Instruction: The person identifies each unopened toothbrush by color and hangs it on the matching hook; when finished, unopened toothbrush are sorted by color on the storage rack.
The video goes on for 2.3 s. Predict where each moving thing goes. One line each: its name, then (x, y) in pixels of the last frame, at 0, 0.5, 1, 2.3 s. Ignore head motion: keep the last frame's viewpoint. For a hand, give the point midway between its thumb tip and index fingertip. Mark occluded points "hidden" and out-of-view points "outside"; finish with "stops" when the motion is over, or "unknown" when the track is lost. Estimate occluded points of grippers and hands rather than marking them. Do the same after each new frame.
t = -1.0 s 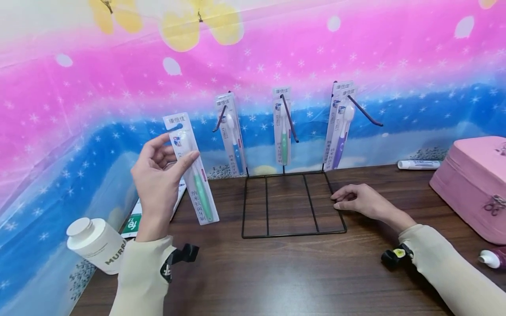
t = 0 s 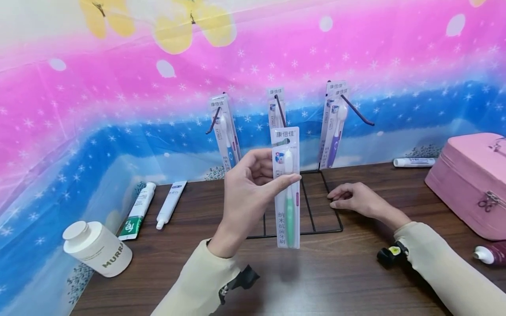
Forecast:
green toothbrush in blister pack: (287, 188) (289, 179) (285, 155) (278, 135)
left hand: (282, 165) (284, 158) (280, 138) (274, 123)

